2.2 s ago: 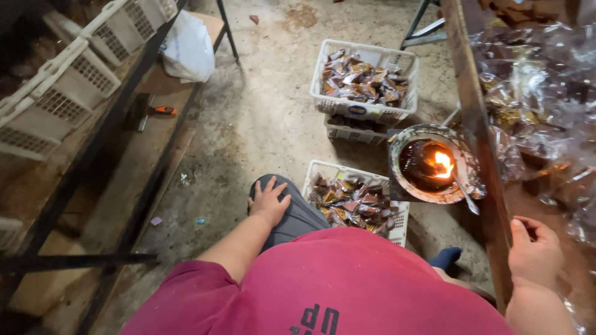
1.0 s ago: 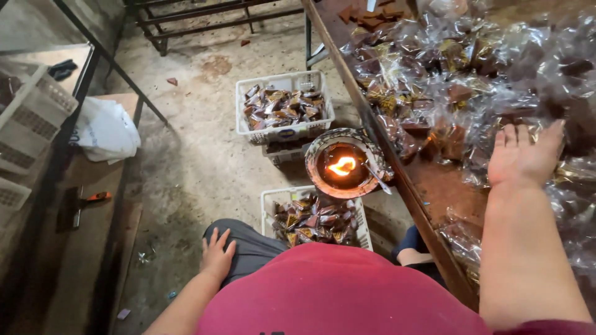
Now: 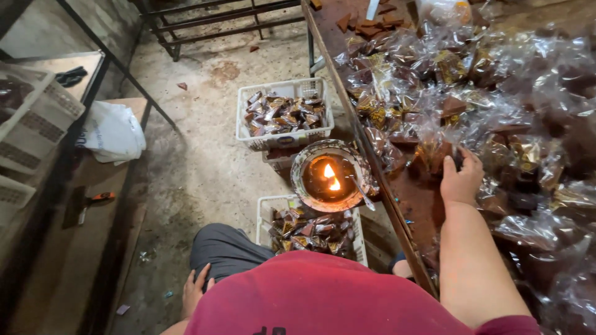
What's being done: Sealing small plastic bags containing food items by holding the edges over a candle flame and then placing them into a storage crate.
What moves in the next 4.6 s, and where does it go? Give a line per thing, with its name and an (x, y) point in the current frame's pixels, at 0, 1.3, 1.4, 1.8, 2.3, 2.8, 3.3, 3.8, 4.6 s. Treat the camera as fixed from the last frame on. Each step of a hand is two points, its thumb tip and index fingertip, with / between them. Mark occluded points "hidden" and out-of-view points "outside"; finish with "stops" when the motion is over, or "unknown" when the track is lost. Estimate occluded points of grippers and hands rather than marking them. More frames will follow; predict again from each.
clear plastic bag of brown food: hidden hidden hidden (446, 163) (476, 178) (334, 246) (329, 245) (326, 239) (329, 240)
left hand: (212, 277)/(208, 264) (211, 278)/(209, 264) (211, 277)/(209, 263) (212, 275)/(209, 263) (221, 258)/(210, 246) (324, 239)/(329, 225) (320, 233)/(320, 232) (316, 229)/(317, 225) (337, 256)/(335, 229)
right hand: (450, 157)/(457, 149) (451, 155)/(457, 147) (438, 153)/(452, 144) (428, 161)/(446, 162) (495, 171)/(492, 173) (345, 227)/(348, 220) (340, 231)/(344, 206) (337, 231)/(340, 236) (335, 231)/(330, 231)

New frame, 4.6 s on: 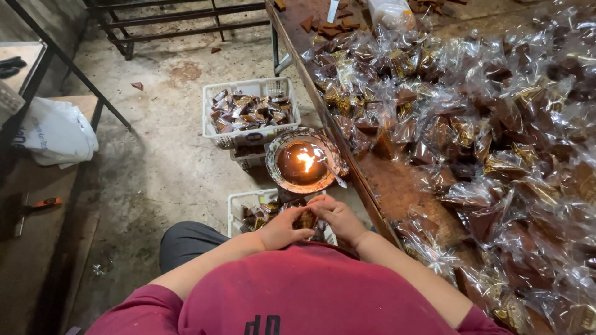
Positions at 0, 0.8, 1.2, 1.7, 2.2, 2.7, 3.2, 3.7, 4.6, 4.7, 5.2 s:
clear plastic bag of brown food: (305, 219) (327, 212) (312, 196) (286, 211) (263, 214) hidden hidden hidden hidden hidden hidden
clear plastic bag of brown food: hidden hidden hidden (427, 183) (427, 183) (449, 185) (375, 171) (337, 195) (302, 225) (303, 220) (317, 221)
left hand: (314, 232)/(310, 210) (275, 200)/(277, 185) (272, 208)/(279, 200) (287, 216)/(287, 214) (278, 219)/(265, 214) (279, 221)/(282, 217) (314, 221)/(314, 198) (317, 216)/(310, 190) (305, 215)/(300, 213) (301, 210)/(297, 209) (326, 234)/(320, 219)
right hand: (311, 208)/(305, 209) (324, 195)/(321, 195) (306, 176)/(307, 178) (297, 212)/(301, 214) (395, 184)/(399, 178) (444, 193)/(456, 187) (366, 171)/(385, 162) (345, 189)/(354, 170) (316, 218)/(320, 214) (319, 208)/(325, 214) (337, 191)/(332, 191)

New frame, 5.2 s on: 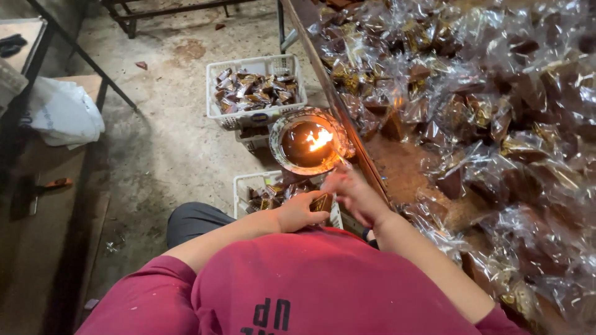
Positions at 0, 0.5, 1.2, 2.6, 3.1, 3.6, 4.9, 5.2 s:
clear plastic bag of brown food: (321, 202) (314, 179) (317, 190) hidden hidden hidden hidden hidden
clear plastic bag of brown food: hidden hidden hidden (306, 201) (314, 197) (310, 195) (306, 181) (322, 191)
left hand: (331, 216)/(325, 201) (322, 178)/(325, 180) (318, 201)/(316, 183) (306, 187)/(314, 182) (311, 189)/(311, 188) (302, 183)/(299, 183) (311, 175)/(314, 188) (326, 199)/(319, 205)
right hand: (342, 172)/(338, 172) (359, 162)/(347, 160) (331, 182)/(331, 184) (320, 206)/(316, 185) (330, 184)/(338, 158) (327, 189)/(333, 194) (359, 164)/(350, 163) (339, 173)/(333, 169)

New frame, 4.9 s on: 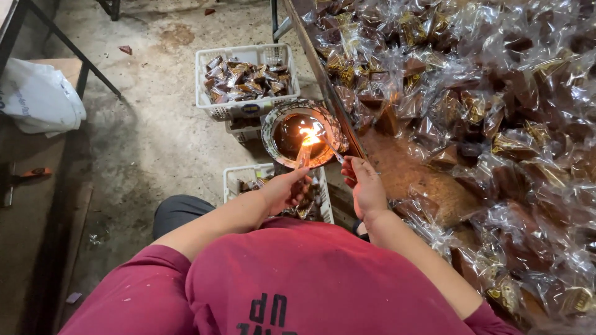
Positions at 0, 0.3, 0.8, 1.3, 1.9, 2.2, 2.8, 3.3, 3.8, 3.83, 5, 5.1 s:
clear plastic bag of brown food: (302, 175) (318, 186) (312, 196) hidden hidden hidden hidden hidden hidden hidden hidden hidden
clear plastic bag of brown food: hidden hidden (431, 148) (431, 148) (435, 128) (306, 186) (305, 192) (308, 192) (304, 172) (304, 171) (287, 199) (268, 196)
left hand: (307, 169)/(309, 182) (322, 194)/(315, 200) (313, 198)/(313, 181) (294, 190)/(285, 186) (296, 190)/(294, 186) (303, 188)/(297, 168) (299, 184)/(298, 182) (313, 212)/(308, 196) (311, 169)/(313, 178) (309, 165)/(314, 175) (291, 185)/(290, 185) (273, 184)/(265, 185)
right hand: (356, 159)/(347, 157) (336, 168)/(330, 163) (316, 183)/(324, 200) (387, 159)/(411, 152) (406, 147)/(420, 138) (328, 182)/(333, 163) (320, 192)/(325, 190) (338, 168)/(336, 165) (353, 157)/(348, 152) (352, 158)/(346, 154) (334, 165)/(336, 176) (337, 164)/(338, 174)

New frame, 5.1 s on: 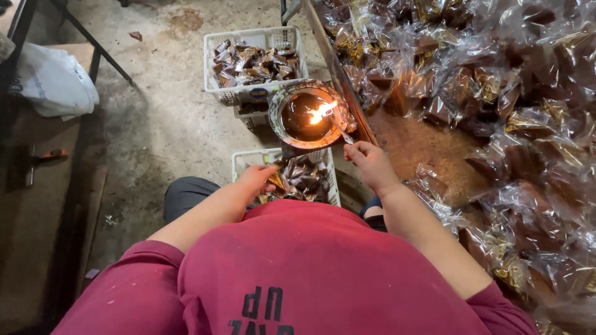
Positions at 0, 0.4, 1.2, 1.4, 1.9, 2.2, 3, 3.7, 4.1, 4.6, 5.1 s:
clear plastic bag of brown food: hidden hidden (424, 146) (416, 149) (356, 146) (312, 175) (320, 177) (316, 174) (318, 175) (319, 156) (322, 164)
left hand: (280, 167)/(273, 169) (277, 175)/(271, 175) (301, 160)/(315, 159) (305, 166)/(315, 163) (310, 168)/(310, 146) (308, 162)/(312, 154) (314, 175)/(312, 173) (322, 194)/(315, 178) (323, 193)/(321, 176) (326, 169)/(325, 169) (323, 164)/(324, 171)
right hand: (344, 146)/(345, 156) (403, 177)/(412, 163) (442, 129)/(452, 134) (412, 146)/(430, 140) (355, 155)/(350, 152) (314, 197)/(324, 145) (339, 153)/(337, 142) (341, 152)/(336, 157) (342, 151)/(339, 147) (368, 139)/(360, 134) (342, 149)/(335, 149)

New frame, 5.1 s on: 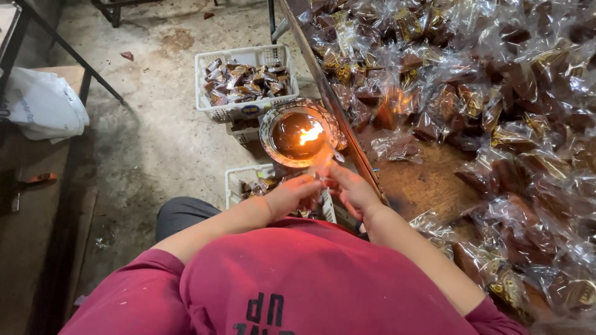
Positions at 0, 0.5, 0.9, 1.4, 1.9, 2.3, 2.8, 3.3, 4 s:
clear plastic bag of brown food: (317, 180) (309, 193) hidden hidden hidden hidden hidden hidden hidden
clear plastic bag of brown food: (396, 147) (396, 147) (390, 149) (378, 144) (313, 187) (319, 198) (313, 195) (311, 194) (307, 174)
left hand: (317, 180)/(318, 186) (313, 189)/(310, 182) (290, 188)/(276, 187) (297, 183)/(294, 177) (307, 193)/(303, 180) (308, 190)/(307, 192) (310, 198)/(306, 177) (316, 210)/(313, 190) (303, 183)/(309, 185)
right hand: (335, 165)/(328, 165) (319, 179)/(325, 190) (383, 157)/(387, 139) (396, 140)/(395, 142) (325, 180)/(335, 145) (320, 186)/(325, 156) (322, 178)/(326, 188) (321, 178)/(315, 175) (339, 161)/(333, 157)

